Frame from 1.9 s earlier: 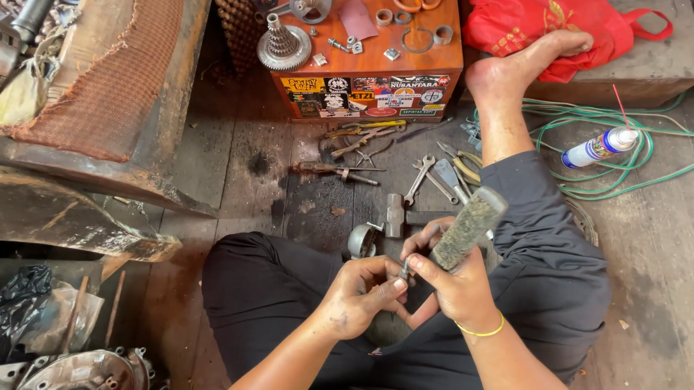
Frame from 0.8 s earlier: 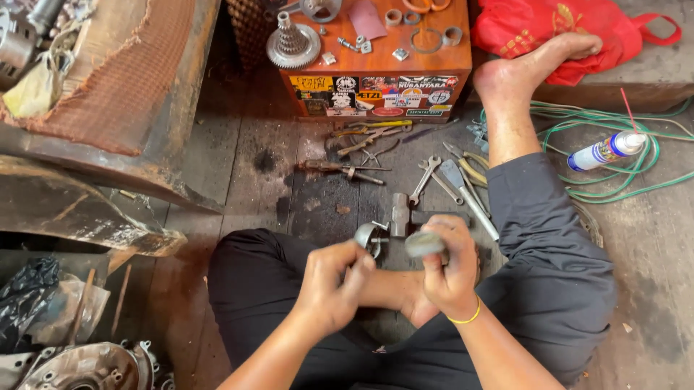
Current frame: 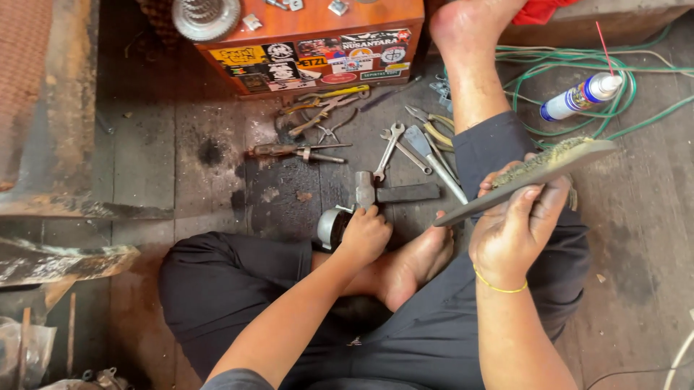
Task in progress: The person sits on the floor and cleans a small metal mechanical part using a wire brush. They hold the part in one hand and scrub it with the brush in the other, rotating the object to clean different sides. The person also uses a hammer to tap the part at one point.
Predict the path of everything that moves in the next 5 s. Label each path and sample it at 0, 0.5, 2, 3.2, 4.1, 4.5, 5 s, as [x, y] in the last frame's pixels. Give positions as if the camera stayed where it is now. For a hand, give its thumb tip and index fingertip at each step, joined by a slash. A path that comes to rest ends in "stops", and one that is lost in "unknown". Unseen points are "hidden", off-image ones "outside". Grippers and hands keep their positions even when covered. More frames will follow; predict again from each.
wire brush: [531, 179] [468, 191] [376, 266] [371, 250] [384, 251] [362, 263] [352, 275]
small metal jet-like part: hidden [392, 212] [346, 264] [341, 283] [353, 269] [343, 257] [332, 263]
left hand: [383, 230]/[380, 231] [390, 224]/[387, 226] [340, 270]/[344, 286] [327, 293]/[333, 305] [351, 278]/[354, 280] [333, 271]/[340, 277] [323, 274]/[329, 288]
right hand: [530, 185]/[529, 161] [471, 197]/[466, 186] [373, 280]/[378, 254] [375, 250]/[377, 232] [388, 275]/[384, 251] [367, 276]/[371, 254] [365, 274]/[370, 255]

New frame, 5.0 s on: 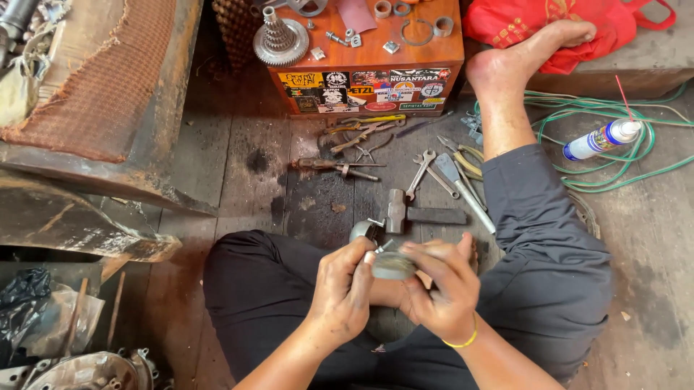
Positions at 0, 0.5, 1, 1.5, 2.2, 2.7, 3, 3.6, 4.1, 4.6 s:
wire brush: [394, 265] [423, 264] [392, 241] [392, 277] [400, 240] [443, 232] [432, 265] [428, 264] [402, 269] [404, 295]
small metal jet-like part: [382, 248] [384, 246] [388, 258] [385, 260] [385, 254] [391, 256] [400, 267] [401, 275] [388, 256] [394, 274]
left hand: [373, 257]/[378, 270] [374, 263]/[377, 279] [376, 261]/[378, 278] [376, 264]/[377, 280] [374, 264]/[377, 278] [390, 270]/[384, 267] [397, 281]/[391, 276] [390, 282]/[394, 290] [381, 270]/[388, 278] [386, 288]/[393, 282]
right hand: [406, 266]/[412, 247] [407, 265]/[415, 245] [401, 254]/[403, 233] [404, 275]/[412, 254] [400, 255]/[406, 236] [440, 243]/[435, 231] [430, 279]/[426, 257] [430, 277]/[416, 256] [412, 277]/[410, 255] [402, 286]/[401, 273]

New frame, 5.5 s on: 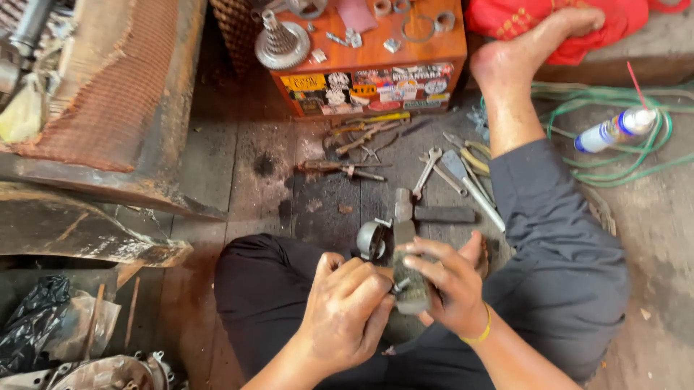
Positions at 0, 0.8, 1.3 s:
wire brush: [409, 276] [405, 293] [413, 295]
small metal jet-like part: [399, 286] [393, 269] [389, 268]
left hand: [390, 291]/[390, 293] [386, 283]/[389, 286] [382, 278]/[384, 283]
right hand: [412, 277]/[407, 263] [418, 277]/[407, 264] [401, 291]/[413, 256]

